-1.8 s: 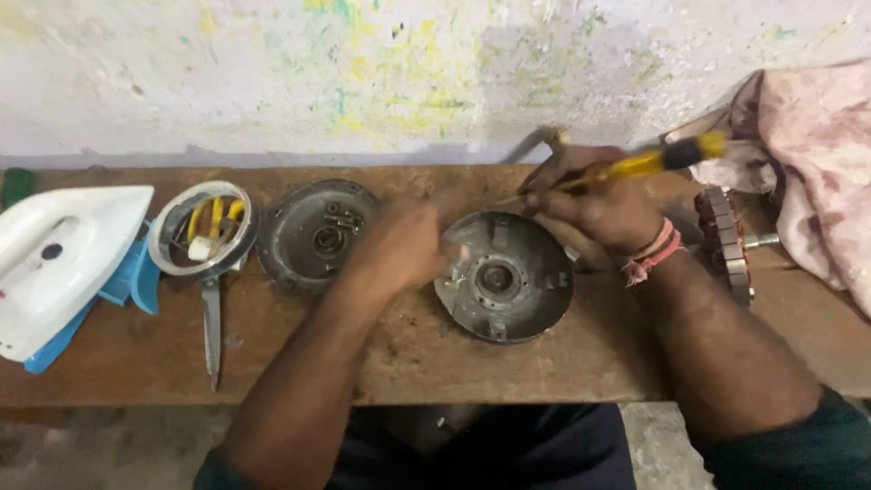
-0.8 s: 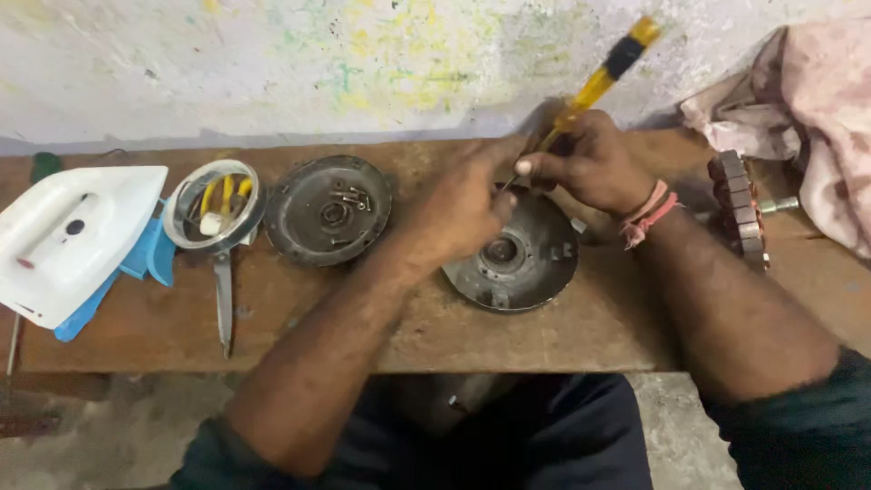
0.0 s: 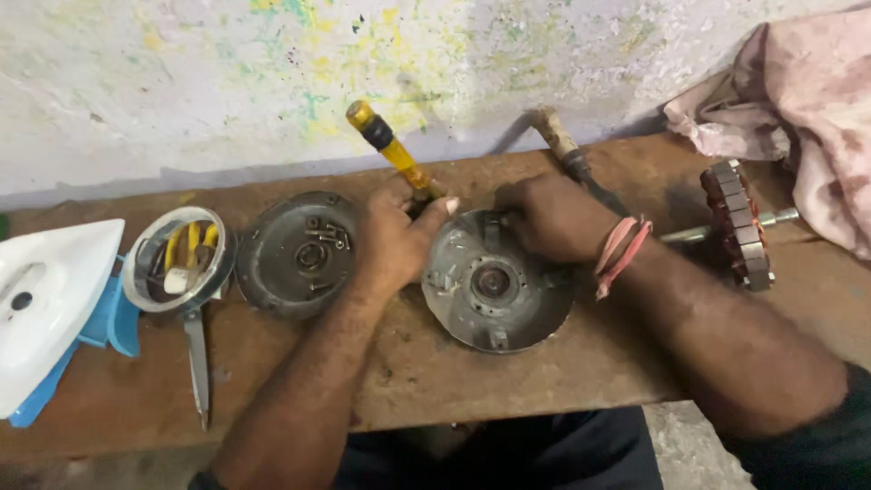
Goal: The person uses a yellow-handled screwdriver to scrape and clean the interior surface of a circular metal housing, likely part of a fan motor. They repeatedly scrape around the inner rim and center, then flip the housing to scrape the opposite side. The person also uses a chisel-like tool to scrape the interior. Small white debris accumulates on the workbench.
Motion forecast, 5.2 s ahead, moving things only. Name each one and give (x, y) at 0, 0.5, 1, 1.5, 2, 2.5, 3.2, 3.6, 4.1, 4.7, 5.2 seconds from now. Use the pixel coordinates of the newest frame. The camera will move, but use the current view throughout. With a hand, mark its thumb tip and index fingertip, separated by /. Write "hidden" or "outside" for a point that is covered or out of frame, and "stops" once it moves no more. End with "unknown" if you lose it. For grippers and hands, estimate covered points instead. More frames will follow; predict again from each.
yellow-handled screwdriver: (415, 174) (414, 170) (409, 169) (417, 202) (411, 201) (422, 191) (450, 209) (422, 204) (444, 212) (405, 198) (448, 232)
left hand: (450, 204)/(441, 196) (454, 201)/(447, 194) (458, 197)/(449, 193) (453, 211)/(445, 204) (448, 218)/(438, 213) (460, 219)/(450, 214) (464, 226)/(457, 215) (456, 217)/(452, 208) (463, 227)/(459, 218) (444, 225)/(442, 218) (474, 240)/(468, 226)

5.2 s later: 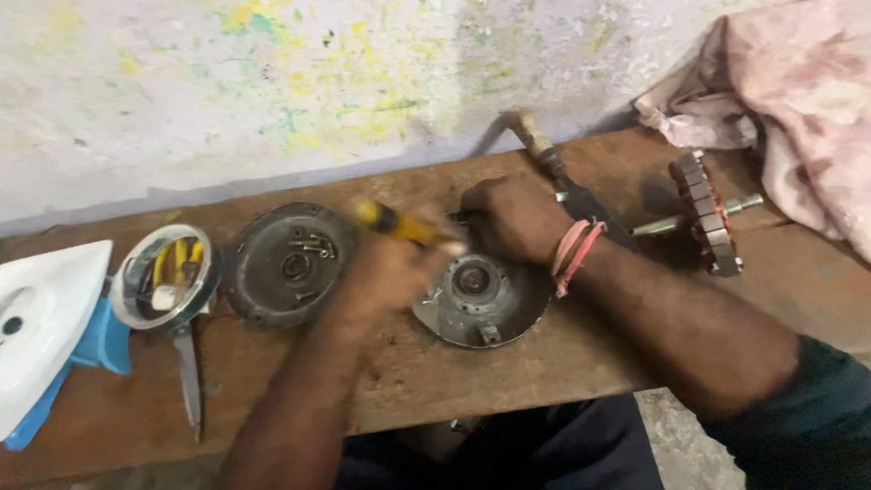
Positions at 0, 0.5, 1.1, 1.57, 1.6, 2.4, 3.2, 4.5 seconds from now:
yellow-handled screwdriver: (425, 235) (416, 227) (445, 234) (398, 216) (382, 217) (425, 235) (428, 234) (415, 234)
left hand: (450, 242)/(443, 228) (450, 239)/(445, 222) (464, 247)/(453, 238) (441, 241)/(433, 235) (432, 238)/(425, 233) (455, 250)/(444, 228) (443, 255)/(432, 249) (444, 245)/(444, 238)

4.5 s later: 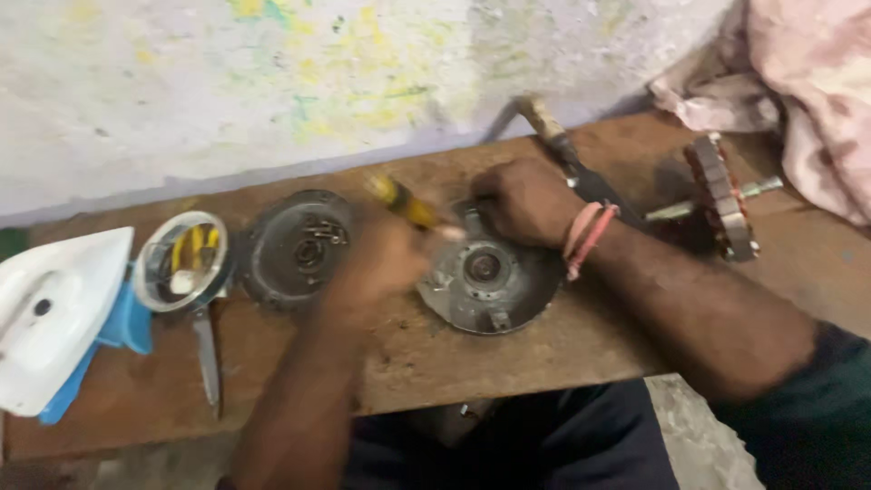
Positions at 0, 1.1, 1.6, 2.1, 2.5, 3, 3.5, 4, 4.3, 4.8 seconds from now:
yellow-handled screwdriver: (425, 218) (411, 208) (425, 211) (433, 213) (471, 230) (424, 237) (442, 216) (515, 114) (522, 132) (537, 163)
left hand: (453, 229)/(453, 222) (441, 218)/(435, 202) (446, 227)/(441, 215) (446, 223)/(440, 210) (446, 231)/(459, 193) (448, 231)/(439, 221) (480, 215)/(465, 200) (430, 212)/(427, 186) (426, 218)/(418, 183) (429, 231)/(429, 194)
right hand: (487, 206)/(480, 201) (489, 204)/(482, 198) (488, 207)/(482, 199) (489, 206)/(484, 198) (484, 207)/(485, 200) (495, 205)/(486, 194) (469, 221)/(456, 188) (496, 181)/(491, 176) (502, 173)/(504, 179) (493, 199)/(486, 188)

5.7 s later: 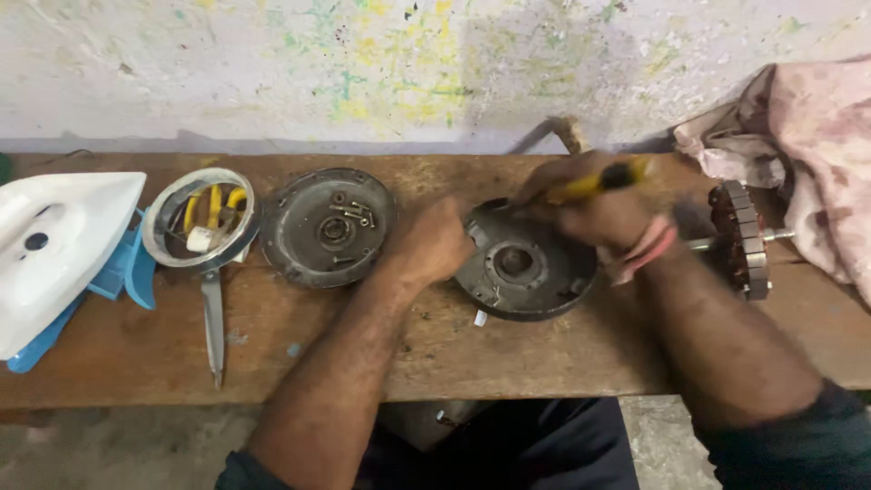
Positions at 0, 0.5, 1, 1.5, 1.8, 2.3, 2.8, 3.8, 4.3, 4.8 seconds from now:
yellow-handled screwdriver: (565, 192) (609, 182) (567, 196) (592, 201) (606, 195) (562, 206) (601, 193) (589, 187) (587, 191) (562, 205)
left hand: (465, 235)/(468, 218) (461, 237)/(463, 219) (458, 239)/(464, 222) (476, 239)/(469, 217) (479, 240)/(471, 213) (481, 240)/(469, 213) (477, 238)/(469, 216) (474, 241)/(467, 216) (477, 243)/(469, 216) (482, 241)/(470, 217)
right hand: (535, 214)/(529, 201) (547, 210)/(540, 199) (535, 221)/(536, 210) (545, 234)/(540, 226) (545, 238)/(540, 223) (537, 227)/(532, 215) (532, 230)/(529, 216) (544, 219)/(541, 207) (535, 240)/(524, 221) (530, 240)/(524, 235)

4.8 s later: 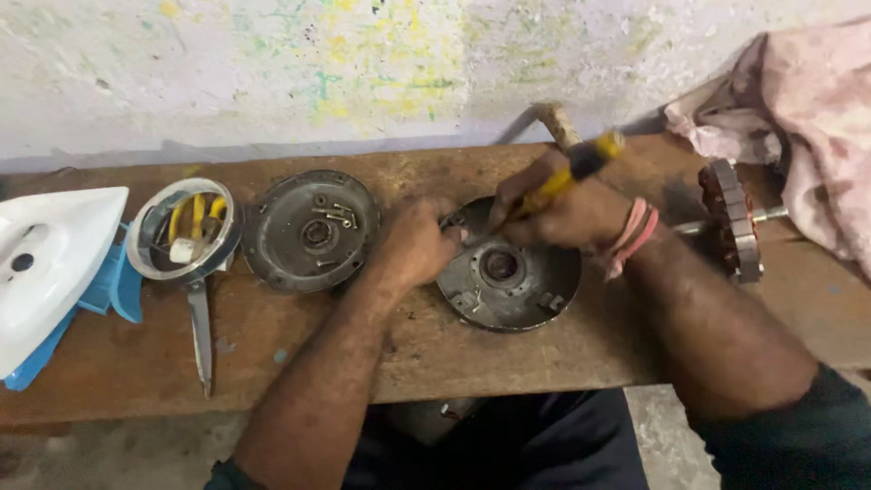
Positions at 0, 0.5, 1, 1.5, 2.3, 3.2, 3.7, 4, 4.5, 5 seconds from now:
yellow-handled screwdriver: (542, 196) (573, 179) (563, 182) (531, 209) (568, 185) (551, 190) (586, 146) (588, 146) (620, 152) (570, 182)
left hand: (466, 237)/(453, 213) (467, 237)/(455, 214) (465, 233)/(454, 206) (459, 236)/(455, 215) (460, 232)/(454, 211) (463, 233)/(452, 203) (462, 199)/(452, 161) (464, 197)/(450, 179) (418, 187)/(422, 168) (437, 195)/(419, 182)
right hand: (511, 234)/(505, 230) (515, 232)/(506, 211) (516, 227)/(511, 221) (505, 241)/(498, 234) (512, 233)/(511, 227) (519, 227)/(515, 217) (518, 158)/(521, 162) (521, 163)/(521, 166) (538, 176)/(539, 167) (523, 219)/(519, 206)

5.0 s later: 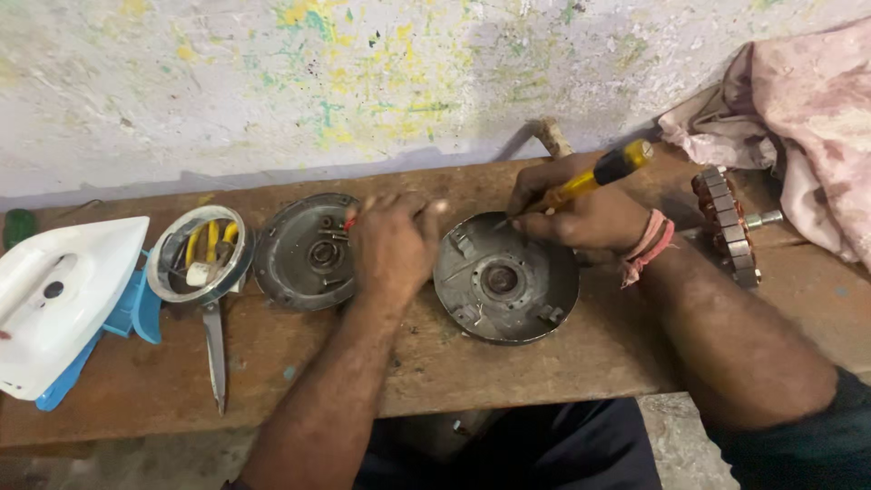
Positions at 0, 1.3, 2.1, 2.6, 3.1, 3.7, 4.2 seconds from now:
yellow-handled screwdriver: (566, 192) (533, 220) (545, 204) (538, 207) (567, 215) (563, 219) (554, 219)
left hand: (439, 208)/(421, 196) (466, 256)/(455, 222) (500, 259)/(464, 182) (530, 343)/(479, 200) (533, 342)/(472, 195) stops
right hand: (522, 229)/(518, 217) (510, 243)/(504, 234) (517, 245)/(515, 229) (511, 230)/(503, 219) (531, 250)/(509, 242) (523, 260)/(504, 246) (535, 256)/(495, 231)

